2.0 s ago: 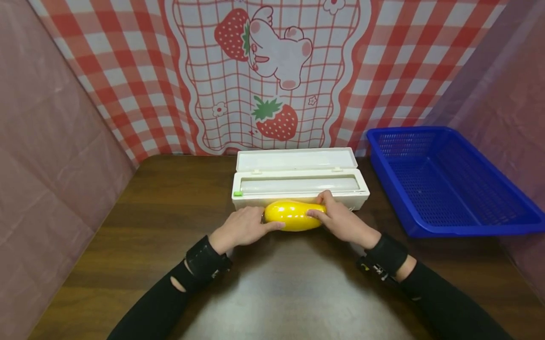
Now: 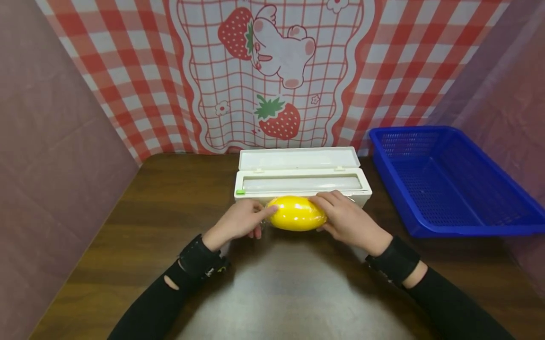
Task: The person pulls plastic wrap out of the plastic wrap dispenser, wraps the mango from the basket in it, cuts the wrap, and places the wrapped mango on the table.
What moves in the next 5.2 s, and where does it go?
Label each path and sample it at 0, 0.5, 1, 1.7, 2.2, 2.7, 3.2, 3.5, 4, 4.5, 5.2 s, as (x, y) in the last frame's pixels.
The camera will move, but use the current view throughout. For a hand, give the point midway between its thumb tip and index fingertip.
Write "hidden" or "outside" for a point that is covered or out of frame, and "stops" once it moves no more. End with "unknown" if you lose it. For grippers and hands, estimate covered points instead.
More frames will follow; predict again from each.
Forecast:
left hand: (276, 214) (289, 215) (289, 215) (290, 218) (289, 216) (287, 215) (285, 212) (285, 209) (285, 207) (283, 210) (281, 213)

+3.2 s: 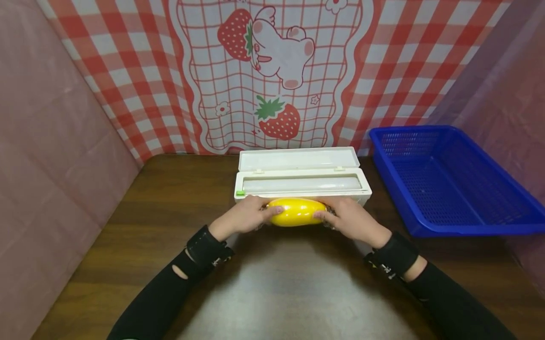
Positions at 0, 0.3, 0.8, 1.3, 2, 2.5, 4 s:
right hand: (316, 208) (316, 207) (319, 209) (321, 212) (322, 213) (325, 215) (335, 206)

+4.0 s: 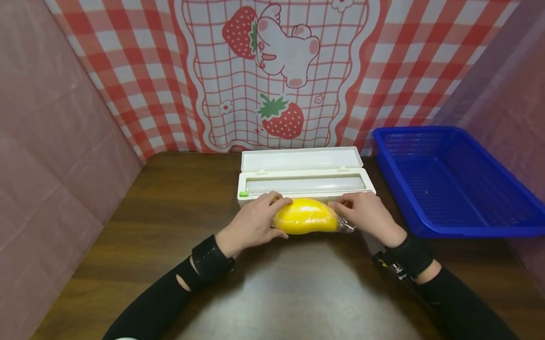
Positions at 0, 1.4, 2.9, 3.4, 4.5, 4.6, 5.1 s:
yellow mango: (305, 216) (303, 219) (303, 219) (303, 219) (303, 219) (303, 219) (306, 229)
clear plastic wrap sheet: (307, 215) (288, 227) (288, 227) (288, 227) (304, 212) (304, 214) (304, 229)
left hand: (295, 219) (254, 195) (258, 194) (259, 191) (262, 198) (261, 201) (258, 233)
right hand: (338, 206) (247, 207) (283, 200) (342, 193) (362, 197) (363, 200) (361, 234)

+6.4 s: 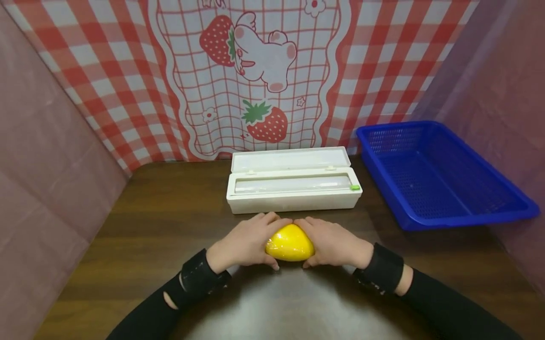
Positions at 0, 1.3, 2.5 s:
yellow mango: (290, 243) (284, 188) (287, 231)
clear plastic wrap sheet: (290, 243) (279, 187) (285, 229)
left hand: (292, 242) (254, 168) (280, 223)
right hand: (302, 241) (326, 163) (314, 220)

